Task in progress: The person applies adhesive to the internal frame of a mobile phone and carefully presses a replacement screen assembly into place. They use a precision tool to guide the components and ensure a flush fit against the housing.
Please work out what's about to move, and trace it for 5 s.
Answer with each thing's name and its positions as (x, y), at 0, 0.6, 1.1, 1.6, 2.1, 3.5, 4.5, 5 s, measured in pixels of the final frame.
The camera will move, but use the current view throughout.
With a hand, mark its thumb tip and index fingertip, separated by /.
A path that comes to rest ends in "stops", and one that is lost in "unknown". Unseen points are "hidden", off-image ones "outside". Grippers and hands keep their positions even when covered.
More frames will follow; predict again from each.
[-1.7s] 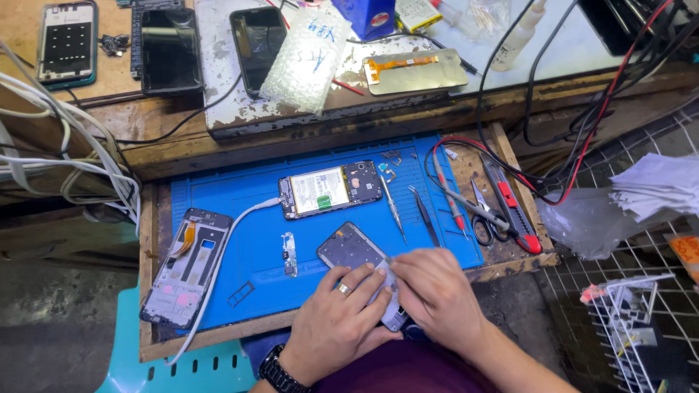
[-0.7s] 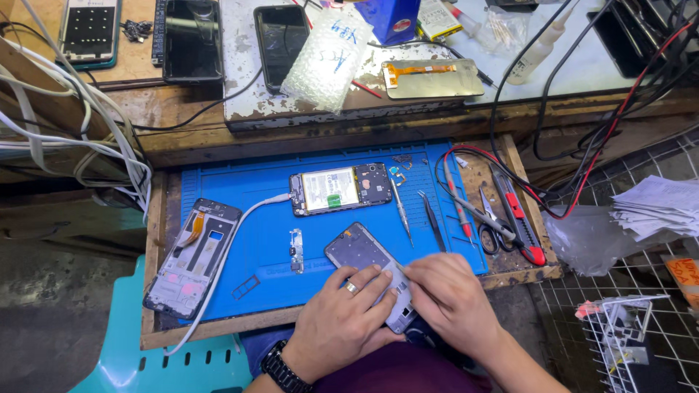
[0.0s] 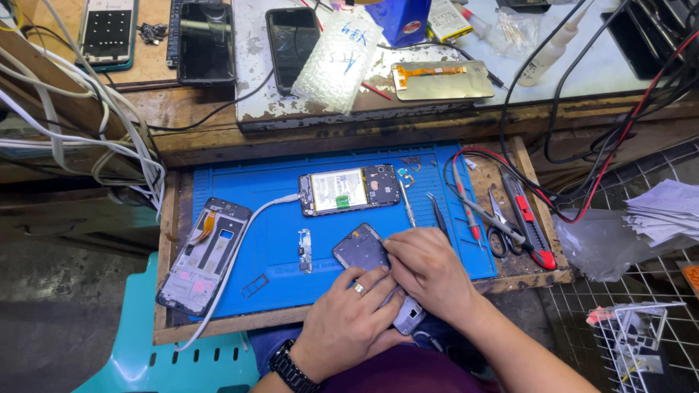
thin metal precision blade tool: (390, 251) (398, 244) (396, 240) (368, 230) (412, 247) (416, 243) stops
left hand: (407, 340)/(397, 298) (409, 342)/(400, 298) (410, 342)/(399, 298) (408, 342)/(399, 300) (415, 348)/(408, 298) (403, 333)/(395, 291) (393, 302)/(399, 283) (393, 303)/(397, 286)
right hand: (392, 259)/(388, 245) (390, 243)/(384, 232) (385, 241)/(377, 228) (370, 253)/(357, 234) (398, 240)/(393, 227) (399, 235)/(398, 220) (397, 233)/(400, 219) (398, 233)/(401, 225)

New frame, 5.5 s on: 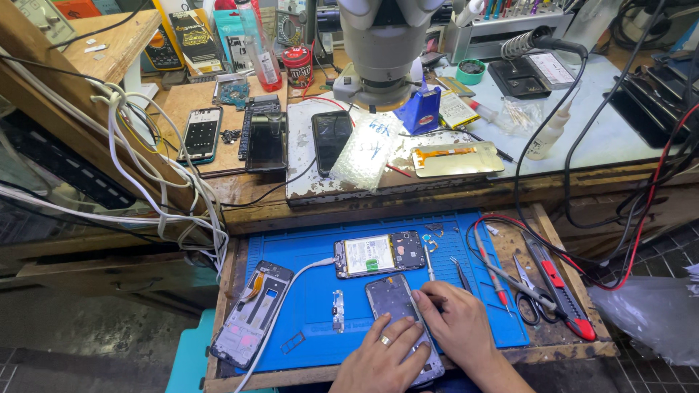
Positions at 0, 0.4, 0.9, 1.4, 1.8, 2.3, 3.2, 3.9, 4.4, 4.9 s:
thin metal precision blade tool: (435, 302) (435, 306) (430, 302) (430, 304) (428, 306) (430, 303) (432, 297) (445, 320) (431, 309) (400, 304)
left hand: (417, 366)/(421, 349) (416, 366)/(421, 349) (416, 366)/(422, 348) (417, 367)/(421, 350) (417, 366)/(423, 349) (417, 367)/(420, 351) (420, 367)/(422, 349) (427, 390)/(424, 341) (425, 372)/(402, 324) (417, 357)/(388, 311)
right hand: (418, 294)/(424, 294) (418, 295)/(425, 298) (415, 296)/(425, 306) (415, 297)/(426, 306) (411, 300)/(421, 308) (415, 297)/(425, 306) (421, 293)/(426, 292) (431, 310)/(432, 293) (419, 304)/(411, 290) (390, 301)/(386, 292)

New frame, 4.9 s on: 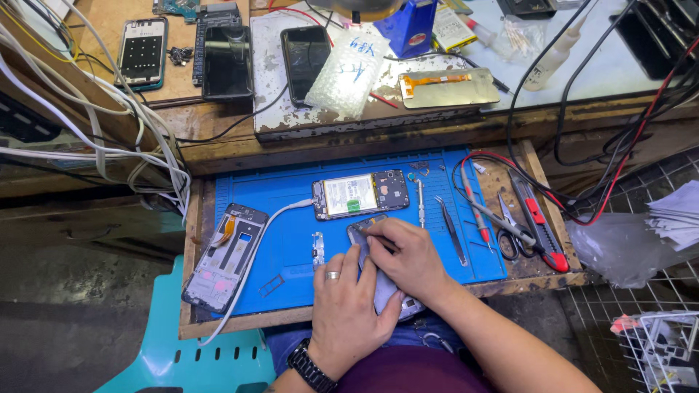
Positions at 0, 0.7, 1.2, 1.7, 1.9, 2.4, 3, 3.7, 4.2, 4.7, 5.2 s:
thin metal precision blade tool: (382, 242) (380, 246) (386, 248) (389, 252) (386, 249) (381, 250) (380, 245) (392, 242) (404, 241) stops
left hand: (399, 295)/(371, 250) (387, 318)/(364, 255) stops
right hand: (372, 240)/(368, 230) (370, 246)/(367, 234) (375, 248)/(368, 237) (382, 256)/(376, 246) (377, 249)/(372, 241) (374, 249)/(370, 237) (376, 246)/(374, 236) (387, 240)/(386, 231) (395, 236)/(394, 228) (393, 237)/(393, 231) (399, 239)/(400, 235)

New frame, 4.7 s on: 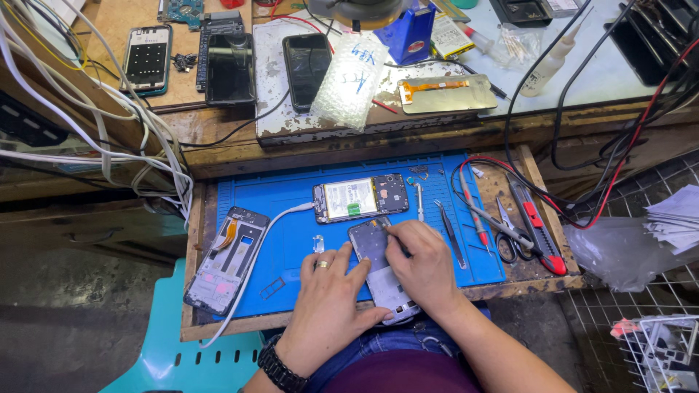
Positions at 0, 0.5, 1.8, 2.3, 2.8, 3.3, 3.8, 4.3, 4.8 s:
thin metal precision blade tool: (399, 242) (403, 244) (422, 288) (423, 240) (423, 244) (429, 241) (429, 248) (424, 253) (429, 250)
left hand: (388, 318)/(367, 262) (386, 317)/(367, 262) (385, 318)/(367, 259) (385, 317)/(368, 259) (388, 316)/(368, 262) (384, 320)/(368, 263) (365, 275)/(359, 247) (364, 253)/(357, 240) (354, 292)/(342, 265)
right hand: (391, 238)/(391, 232) (397, 240)/(398, 236) (424, 311)/(424, 297) (416, 240)/(416, 226) (414, 250)/(408, 233) (421, 242)/(418, 227) (419, 248)/(417, 240) stops

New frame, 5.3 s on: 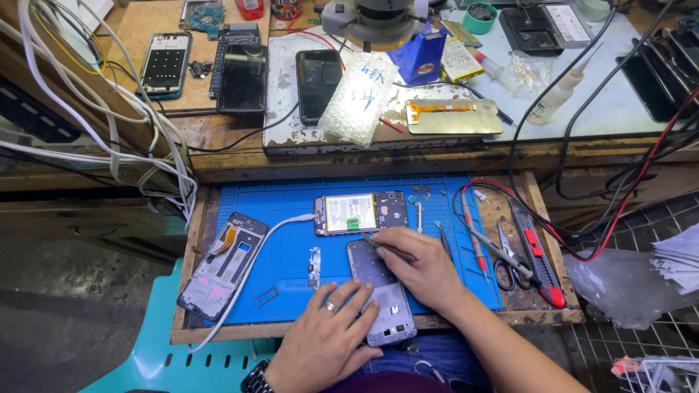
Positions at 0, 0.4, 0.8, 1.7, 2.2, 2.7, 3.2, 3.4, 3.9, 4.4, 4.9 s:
thin metal precision blade tool: (392, 250) (386, 256) (381, 256) (376, 259) (369, 254) stops
right hand: (381, 253)/(377, 239) (380, 260)/(372, 250) (381, 264)/(371, 252) (380, 265)/(370, 253) stops

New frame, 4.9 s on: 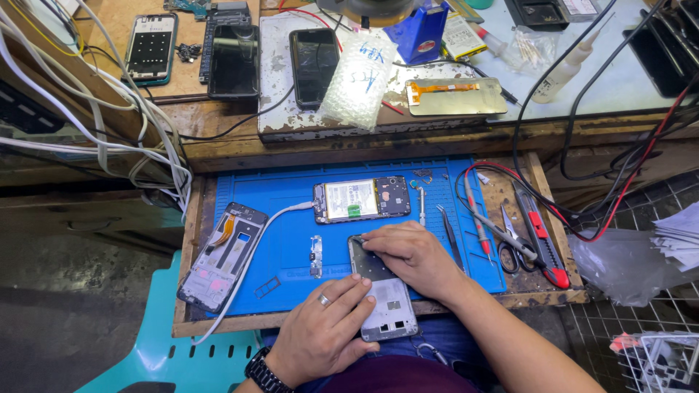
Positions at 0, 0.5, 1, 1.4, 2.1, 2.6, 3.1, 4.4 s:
thin metal precision blade tool: (368, 241) (369, 242) (367, 241) (367, 242) (370, 243) (387, 248) stops
right hand: (381, 259)/(368, 246) (382, 259)/(370, 246) (381, 259)/(368, 246) (380, 258)/(367, 245) (384, 257)/(370, 246) (378, 253)/(370, 240) (374, 248)/(369, 237) (373, 245)/(368, 236)

